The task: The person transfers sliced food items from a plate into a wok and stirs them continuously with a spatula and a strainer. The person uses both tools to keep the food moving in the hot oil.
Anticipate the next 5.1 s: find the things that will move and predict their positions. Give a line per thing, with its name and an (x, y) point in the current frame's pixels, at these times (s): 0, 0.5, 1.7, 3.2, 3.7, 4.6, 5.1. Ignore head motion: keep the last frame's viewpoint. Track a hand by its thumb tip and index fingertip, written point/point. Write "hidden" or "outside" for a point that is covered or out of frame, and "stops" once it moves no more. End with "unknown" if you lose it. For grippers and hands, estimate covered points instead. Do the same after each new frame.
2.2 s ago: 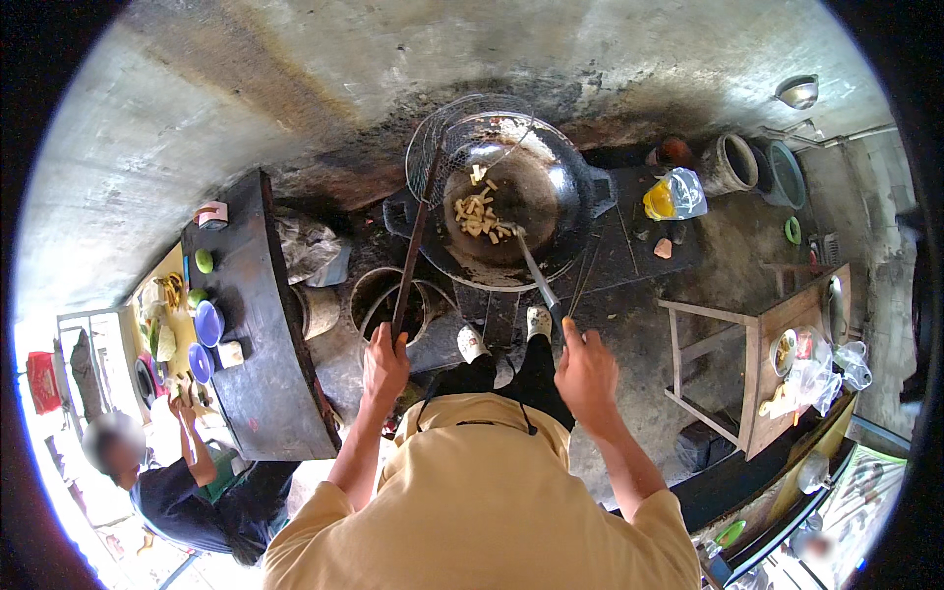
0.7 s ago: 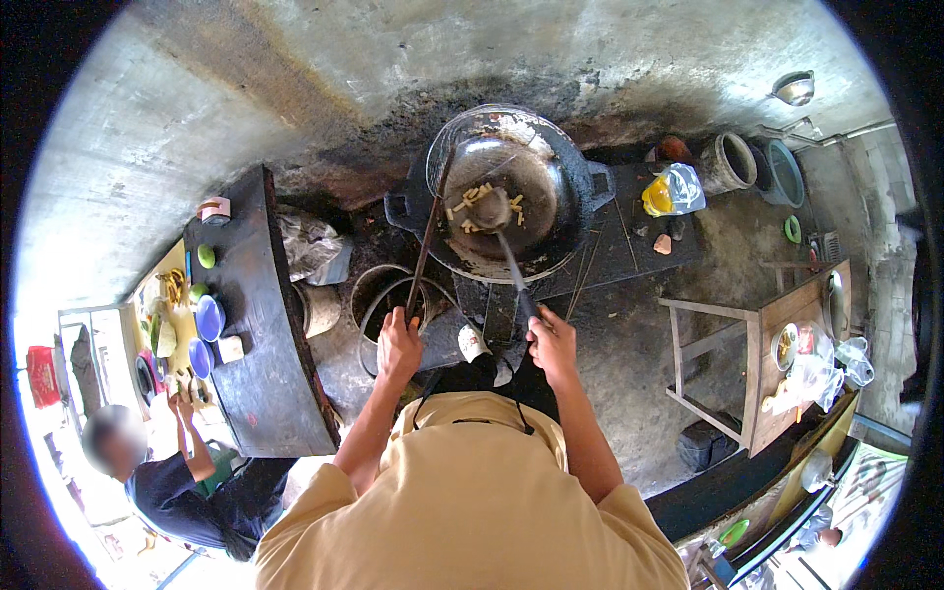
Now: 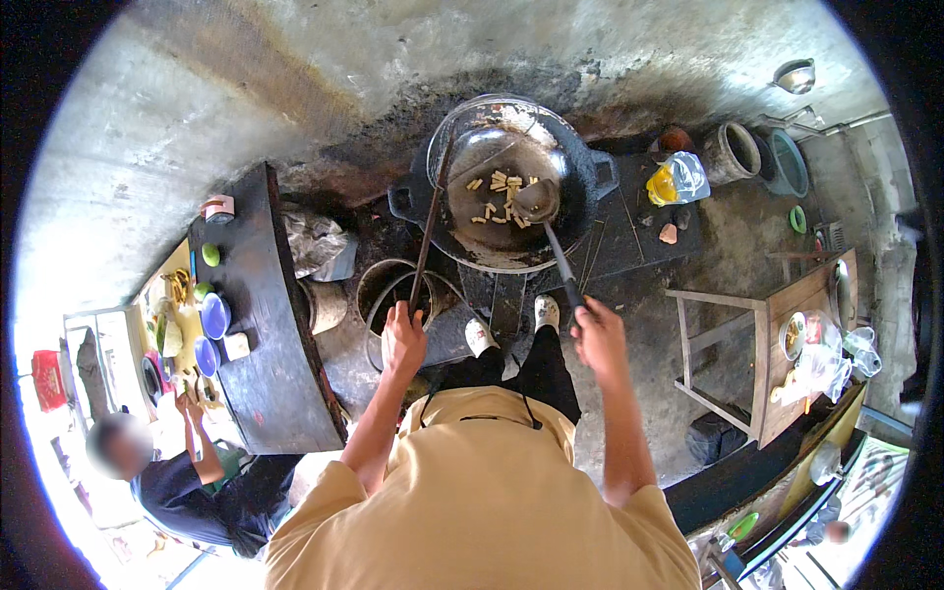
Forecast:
wire mesh strainer with wooden handle: (441, 183) (469, 195) (446, 170) (440, 167) (441, 158) (445, 169) (444, 188)
metal spatula with black handle: (556, 248) (535, 232) (546, 250) (542, 244) (520, 235) (518, 209) (556, 254)
left hand: (418, 313)/(409, 309) (433, 330)/(425, 321) (412, 322)/(403, 316) (421, 315)/(410, 312) (420, 313)/(407, 311) (430, 323)/(420, 317) (434, 328)/(424, 326)
right hand: (577, 309)/(575, 298) (559, 276)/(563, 280) (591, 325)/(590, 294) (565, 315)/(576, 291) (533, 284)/(534, 285) (537, 260)/(531, 260) (588, 317)/(583, 312)

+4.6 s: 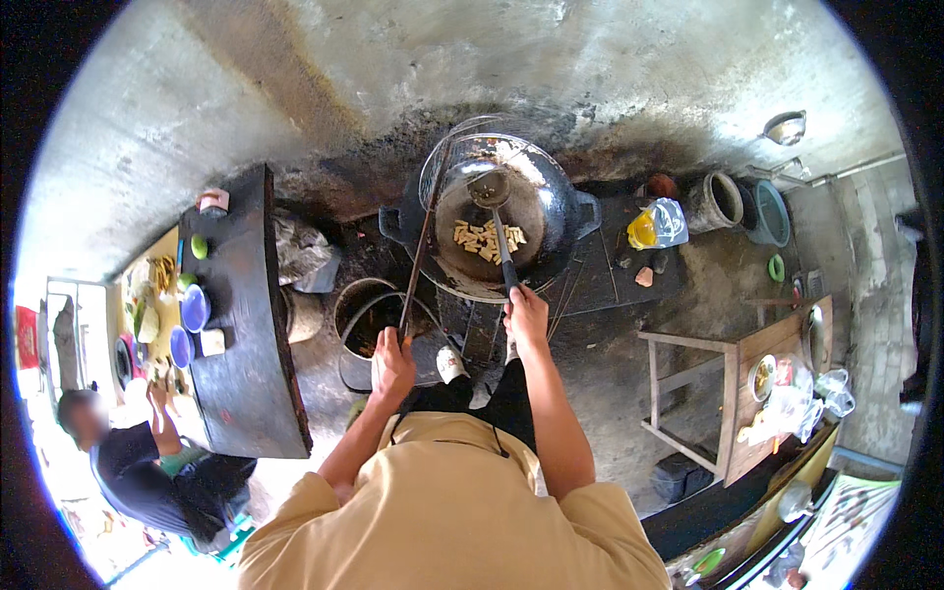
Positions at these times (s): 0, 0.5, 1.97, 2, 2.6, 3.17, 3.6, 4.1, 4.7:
wire mesh strainer with wooden handle: (437, 195) (433, 213) (449, 207) (448, 206) (432, 207) (421, 194) (422, 201) (444, 228) (464, 217)
metal spatula with black handle: (501, 240) (533, 286) (519, 257) (518, 256) (524, 269) (519, 268) (515, 277) (537, 273) (523, 280)
pale sliced food pieces: (487, 239) (477, 240) (483, 220) (482, 218) (468, 231) (466, 245) (476, 250) (500, 246) (490, 244)
left hand: (406, 342)/(397, 335) (409, 347)/(400, 344) (417, 335)/(407, 330) (416, 336)/(406, 331) (401, 340)/(390, 337) (398, 341)/(388, 334) (403, 346)/(393, 341) (421, 364)/(411, 358) (429, 350)/(416, 349)
right hand: (514, 292)/(509, 291) (559, 348)/(555, 343) (539, 301)/(539, 317) (539, 300)/(538, 314) (557, 338)/(561, 312) (562, 339)/(559, 307) (565, 337)/(556, 309) (602, 320)/(592, 298) (558, 337)/(558, 321)

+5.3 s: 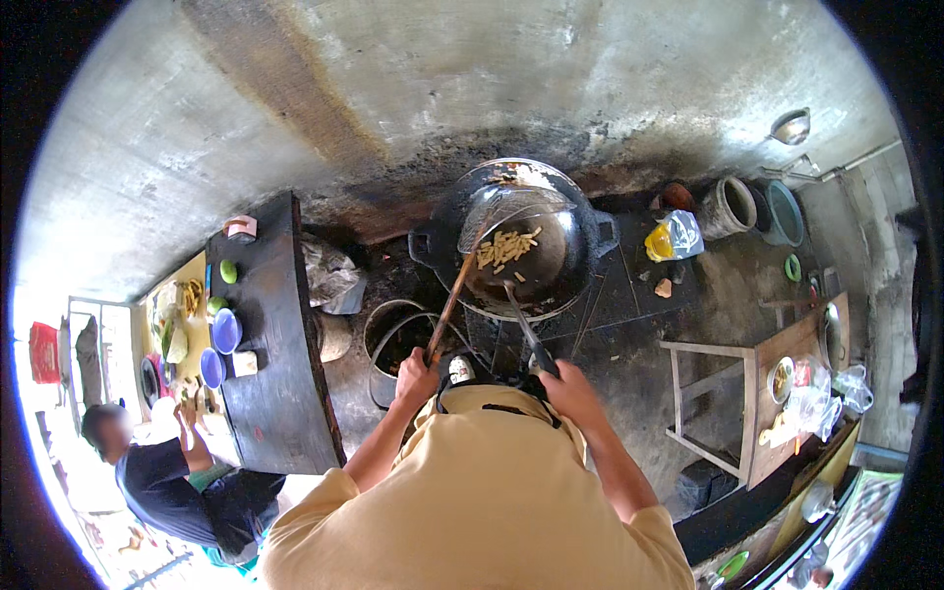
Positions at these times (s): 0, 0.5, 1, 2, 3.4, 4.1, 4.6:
wire mesh strainer with wooden handle: (478, 240) (475, 236) (469, 221) (493, 209) (471, 232) (487, 234) (491, 247)
metal spatula with black handle: (525, 324) (555, 303) (528, 284) (530, 293) (544, 281) (541, 302) (544, 302)
pale sliced food pieces: (506, 248) (510, 241) (500, 248) (520, 256) (535, 248) (530, 262) (523, 253)
left hand: (439, 358)/(424, 358) (438, 351)/(426, 353) (443, 350)/(435, 355) (446, 328)/(433, 331) (431, 341)/(413, 338) (449, 341)/(434, 345) (450, 349)/(435, 352)
right hand: (544, 371)/(555, 362) (559, 363)/(567, 359) (538, 333)/(540, 339) (573, 354)/(569, 324) (565, 327)/(577, 314) (562, 347)/(553, 353) (566, 354)/(560, 360)

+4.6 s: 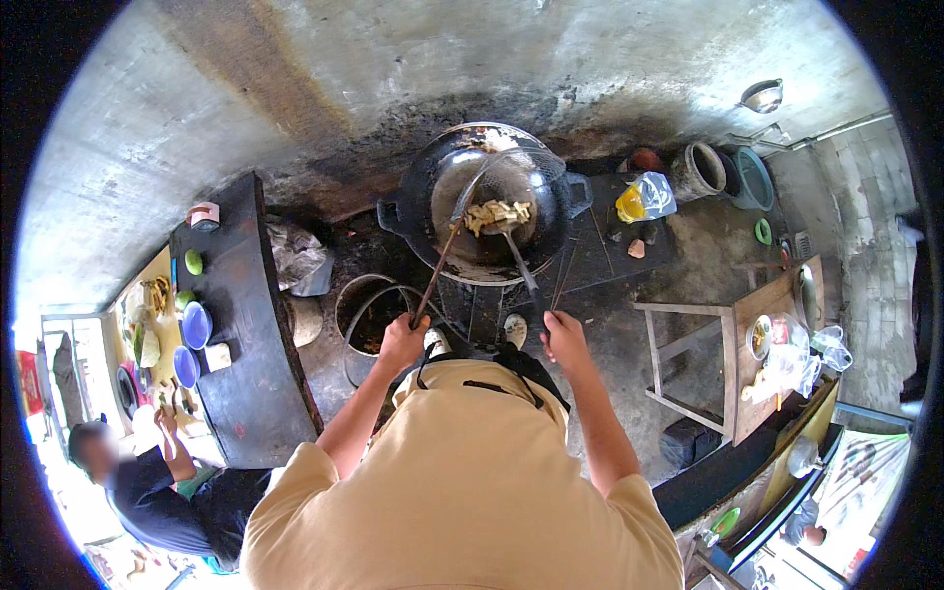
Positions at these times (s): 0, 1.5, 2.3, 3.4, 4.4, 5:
wire mesh strainer with wooden handle: (463, 211) (452, 200) (454, 185) (439, 188) stops
metal spatula with black handle: (521, 264) (555, 241) (547, 242) (485, 254) (502, 262) (529, 280)
left hand: (427, 318)/(412, 323) (422, 312)/(408, 319) (423, 296)/(409, 301) (413, 307)/(401, 317) (414, 311)/(401, 322) (413, 317)/(400, 326)
right hand: (547, 315)/(541, 322) (576, 301)/(574, 298) (548, 302)/(551, 304) (519, 302)/(514, 311) (523, 328)/(531, 300) (558, 334)/(559, 306)

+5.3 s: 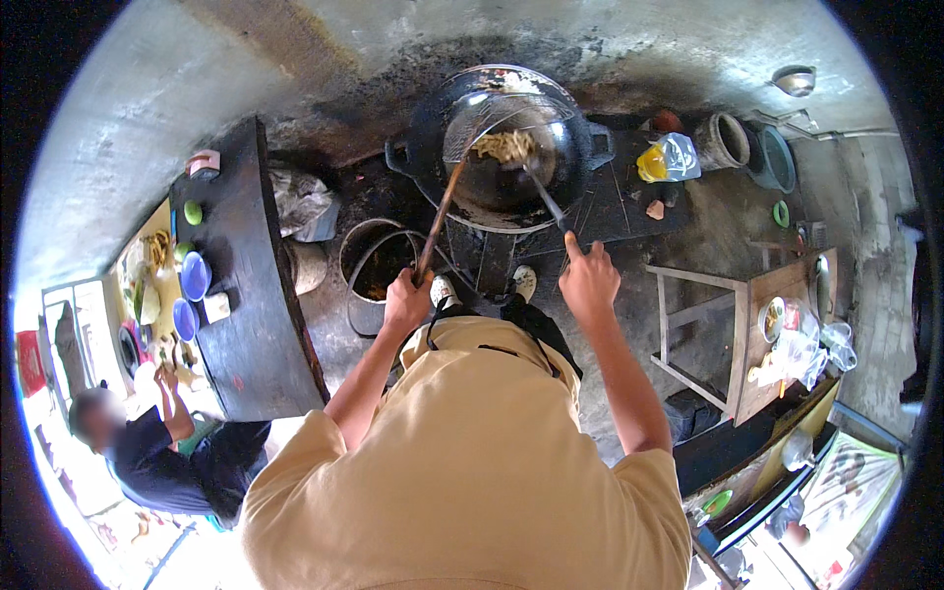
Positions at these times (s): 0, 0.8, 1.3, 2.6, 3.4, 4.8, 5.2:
wire mesh strainer with wooden handle: (465, 153) (458, 145) (439, 137) (444, 128) (437, 134) (457, 148) (464, 147)
metal spatula with black handle: (544, 195) (545, 182) (576, 189) (544, 182) (522, 199) (571, 204) (547, 184)
right hand: (577, 266)/(573, 238) (577, 226)/(574, 216) (603, 235)/(606, 222) (580, 211)/(578, 215) (561, 235)/(552, 232) (597, 256)/(604, 245) (585, 221)/(582, 228)

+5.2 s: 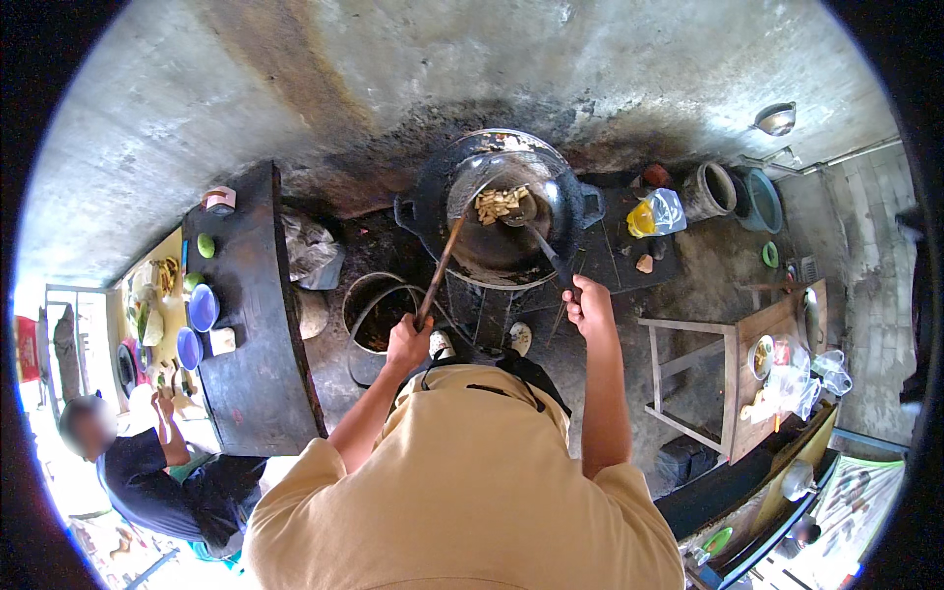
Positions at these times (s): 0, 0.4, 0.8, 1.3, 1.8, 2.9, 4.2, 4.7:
wire mesh strainer with wooden handle: (466, 208) (453, 202) (455, 197) (469, 196) (462, 188) (451, 194) (465, 206) (465, 209)
metal spatula with black handle: (541, 243) (544, 255) (557, 250) (531, 256) (521, 240) (543, 274) (502, 257) (538, 288)
pale sliced food pieces: (500, 204) (489, 210) (492, 213) (481, 218) (487, 220) (507, 241) (511, 217) (504, 217)
right hand: (576, 276)/(574, 283) (579, 295)/(581, 283) (589, 277)/(583, 274) (574, 294)/(570, 287) (547, 296)/(547, 273) (581, 344)/(576, 319) (500, 304)/(513, 287) (561, 350)/(571, 323)

